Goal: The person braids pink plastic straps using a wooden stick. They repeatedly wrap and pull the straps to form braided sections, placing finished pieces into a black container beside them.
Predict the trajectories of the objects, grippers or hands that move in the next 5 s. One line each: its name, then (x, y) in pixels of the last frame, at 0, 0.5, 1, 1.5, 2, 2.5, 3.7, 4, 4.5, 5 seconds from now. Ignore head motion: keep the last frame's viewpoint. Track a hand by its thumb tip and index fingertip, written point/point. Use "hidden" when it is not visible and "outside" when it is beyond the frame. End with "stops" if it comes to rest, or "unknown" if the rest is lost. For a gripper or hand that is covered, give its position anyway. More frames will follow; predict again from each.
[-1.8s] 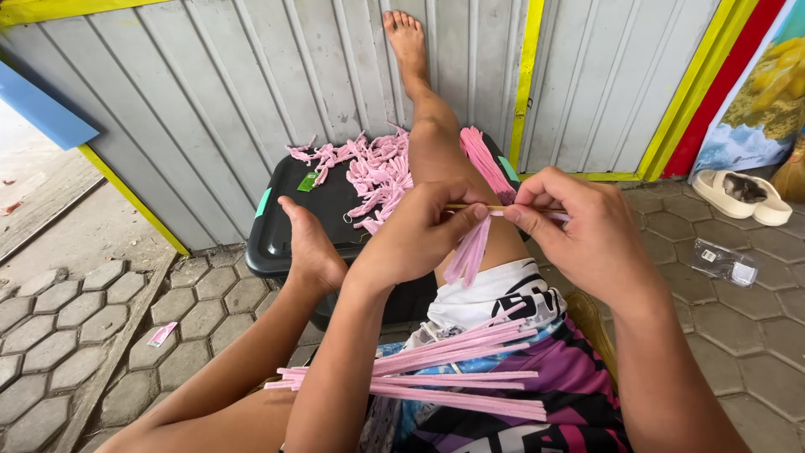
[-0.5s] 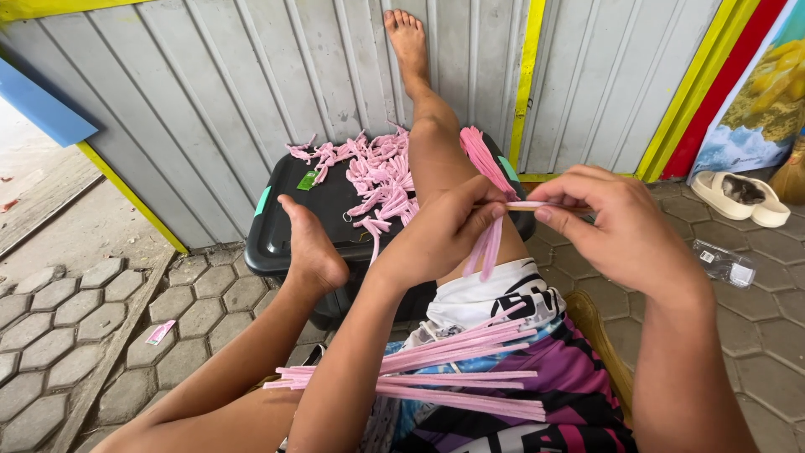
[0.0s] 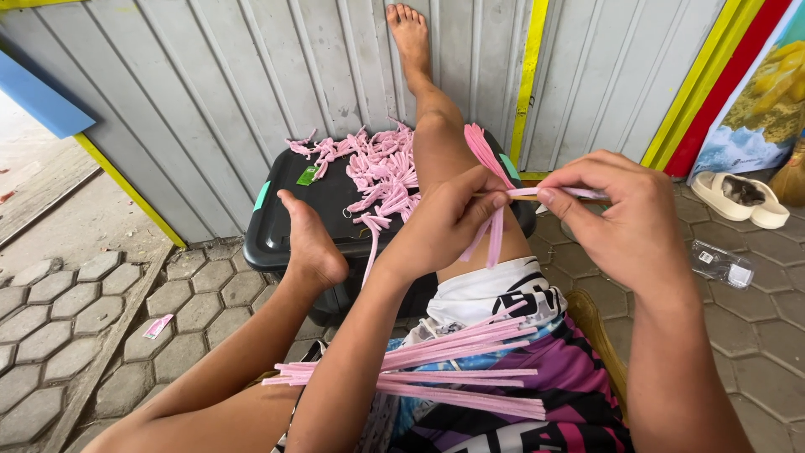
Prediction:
wooden stick: (523, 198) hidden hidden hidden hidden (539, 309) hidden hidden (578, 148) (573, 141)
pink braided strap tassel: (493, 219) (517, 189) (482, 204) (490, 202) (491, 230) (490, 247) (496, 253) (502, 219) (507, 183) (491, 257)
left hand: (502, 194)/(500, 207) (508, 189)/(496, 208) (485, 181)/(483, 223) (470, 185)/(458, 213) (458, 248)/(472, 258) (484, 264)/(494, 273) (457, 258)/(471, 273) (497, 216)/(533, 216) (496, 172)/(491, 209) (473, 248)/(460, 268)
right hand: (542, 190)/(539, 188) (542, 175)/(555, 185) (499, 193)/(496, 208) (509, 230)/(520, 230) (523, 198)/(527, 195) (504, 197)/(498, 202) (522, 213)/(525, 219) (547, 202)/(555, 198) (546, 179)/(551, 188) (504, 247)/(512, 251)

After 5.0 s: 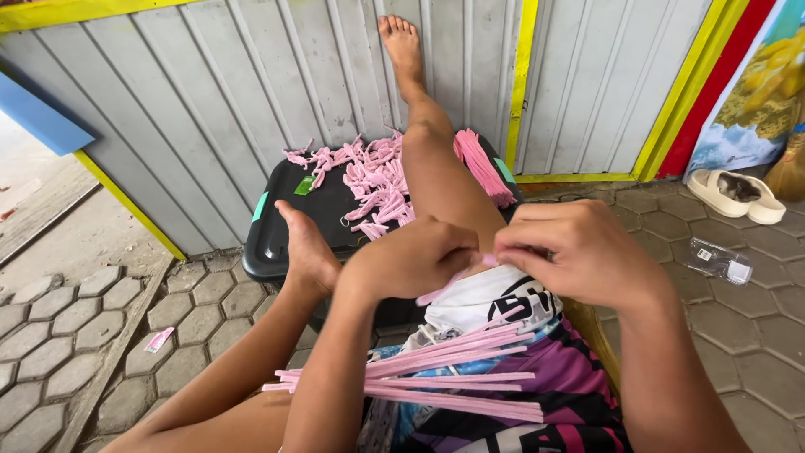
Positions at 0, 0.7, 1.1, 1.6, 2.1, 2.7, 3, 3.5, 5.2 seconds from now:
wooden stick: (560, 148) (556, 140) (601, 173) (556, 178) (505, 215) (507, 212) (499, 191) (485, 153) hidden
pink braided strap tassel: (485, 262) (508, 195) (519, 239) (550, 270) (562, 245) (525, 232) (511, 232) (486, 186) hidden
left hand: (468, 254)/(456, 273) (492, 186)/(511, 201) (525, 224)/(525, 257) (515, 204)/(512, 172) (454, 220)/(485, 212) (487, 226)/(484, 220) (481, 229)/(485, 227) (456, 173)/(465, 164) (265, 203)/(324, 205)
right hand: (498, 252)/(505, 256) (536, 173)/(528, 175) (556, 208)/(541, 192) (551, 217)/(538, 220) (556, 219)/(541, 239) (538, 215)/(527, 210) (511, 215)/(510, 212) (542, 178)/(551, 166) (569, 159)/(569, 168)

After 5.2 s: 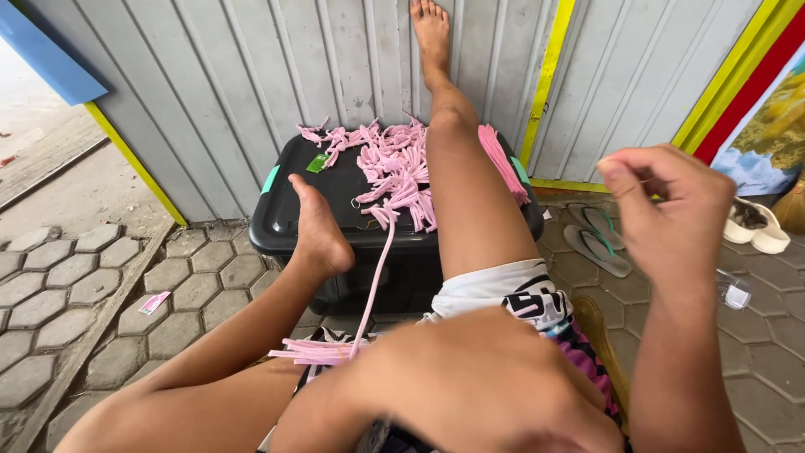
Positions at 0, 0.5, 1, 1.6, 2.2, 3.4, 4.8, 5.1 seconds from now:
wooden stick: hidden (498, 157) (547, 240) (477, 128) hidden (534, 199) (542, 242) (528, 185)
pink braided strap tassel: hidden (485, 193) (524, 258) (485, 165) (483, 238) (497, 206) (520, 251) (496, 208)
left hand: (286, 173)/(341, 184) (458, 174)/(457, 192) (499, 237)/(514, 241) (462, 156)/(473, 165) (466, 224)/(474, 237) (522, 206)/(502, 206) (529, 237)/(516, 248) (495, 183)/(462, 214)
right hand: (603, 163)/(601, 172) (589, 208)/(559, 219) (560, 203)/(556, 196) (545, 202)/(546, 207) (526, 221)/(532, 224) (563, 195)/(562, 197) (560, 187)/(560, 193) (552, 209)/(554, 216)

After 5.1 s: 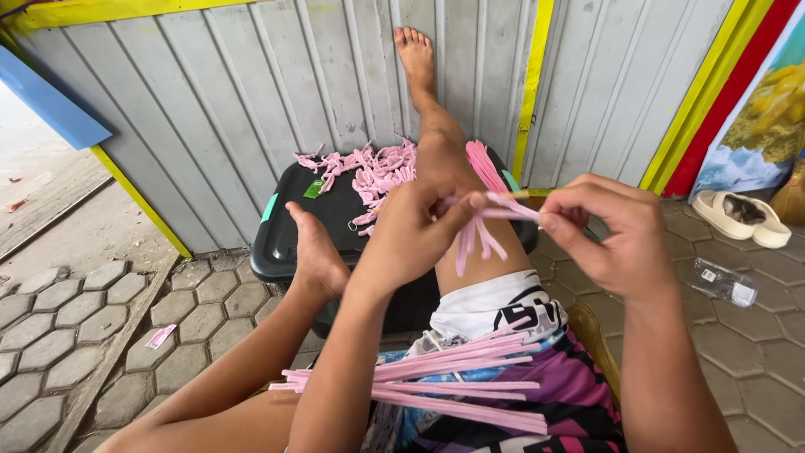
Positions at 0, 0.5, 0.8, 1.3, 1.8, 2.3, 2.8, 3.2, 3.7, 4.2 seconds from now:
wooden stick: (513, 195) (556, 250) (559, 244) (564, 233) (560, 245) (522, 194) (515, 197) (509, 201) (538, 210) hidden
pink braided strap tassel: (485, 219) (518, 251) (513, 233) (531, 247) (526, 241) (500, 215) (606, 324) (488, 220) (504, 221) (509, 221)
left hand: (482, 196)/(454, 227) (542, 243)/(512, 265) (519, 218)/(498, 239) (530, 221)/(513, 256) (543, 242)/(528, 245) (509, 195)/(481, 226) (617, 313)/(619, 312) (500, 203)/(486, 220) (516, 208)/(493, 221) (505, 222)/(472, 230)
right hand: (538, 216)/(541, 223) (512, 221)/(513, 225) (559, 207)/(558, 214) (550, 228)/(553, 227) (561, 217)/(565, 220) (539, 208)/(538, 219) (507, 218)/(496, 209) (535, 224)/(528, 212) (528, 216)/(527, 216) (512, 221)/(521, 224)

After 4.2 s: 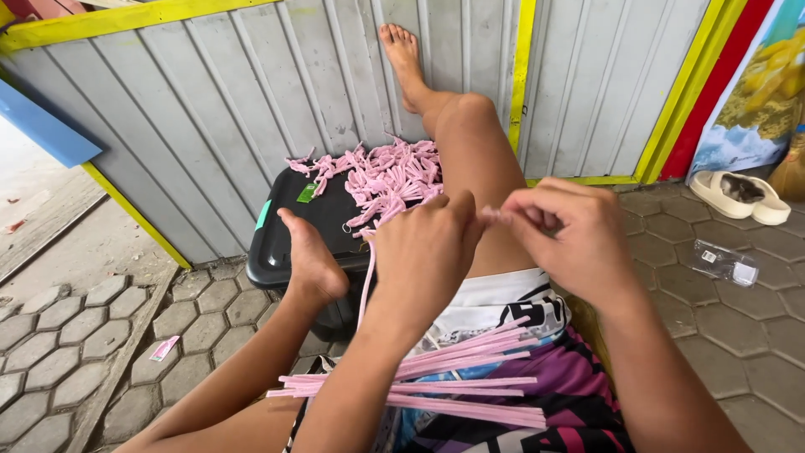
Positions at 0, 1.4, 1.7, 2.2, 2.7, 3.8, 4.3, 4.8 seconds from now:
wooden stick: hidden (562, 204) (552, 220) (543, 175) (536, 154) (448, 154) (620, 185) (664, 207)
pink braided strap tassel: (493, 216) (522, 235) (509, 250) (506, 214) (506, 181) (449, 206) (455, 227) (365, 131)
left hand: (490, 218)/(458, 228) (487, 227)/(484, 245) (481, 236)/(462, 246) (491, 209)/(484, 216) (491, 191)/(493, 194) (426, 179)/(425, 188) (459, 194)/(433, 220) (334, 191)/(318, 176)
right hand: (496, 217)/(505, 219) (550, 214)/(547, 202) (529, 229)/(531, 220) (514, 203)/(532, 154) (502, 190)/(491, 209) (511, 190)/(501, 189) (719, 135)/(701, 141) (751, 137)/(711, 155)

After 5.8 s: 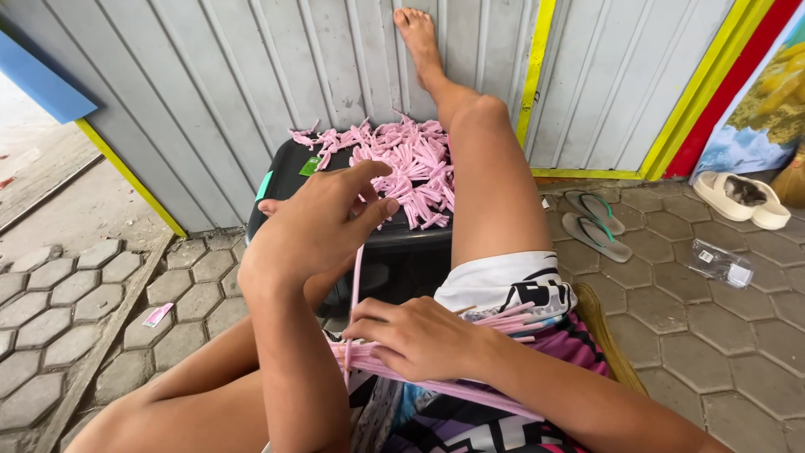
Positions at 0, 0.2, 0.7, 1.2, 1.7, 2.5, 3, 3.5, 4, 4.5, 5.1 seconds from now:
wooden stick: (464, 311) (463, 311) (465, 301) (468, 287) hidden hidden hidden (615, 211) (636, 221) (631, 228) hidden
bundle of long pink straps: (415, 367) (415, 367) (413, 363) (428, 314) (469, 333) (482, 405) stops
pair of pink straps: hidden hidden hidden hidden (554, 290) (776, 300) (480, 220) (529, 180) (546, 201) (540, 207) (441, 153)
left hand: (389, 200)/(390, 176) (392, 205)/(392, 180) (393, 206)/(394, 182) (411, 225)/(436, 222) (421, 285)/(443, 279) (482, 326)/(487, 279) (480, 162)/(506, 144) (526, 198)/(512, 237) (537, 221)/(517, 250) (534, 224)/(510, 252) (380, 186)/(410, 201)
right hand: (376, 348)/(351, 333) (374, 350)/(345, 332) (380, 346)/(388, 341) (440, 303)/(437, 301) (559, 292)/(562, 301) (744, 135)/(737, 136) (479, 244)/(489, 260) (532, 193)/(541, 181) (560, 185)/(573, 164) (550, 188)/(558, 180) (454, 243)/(442, 231)

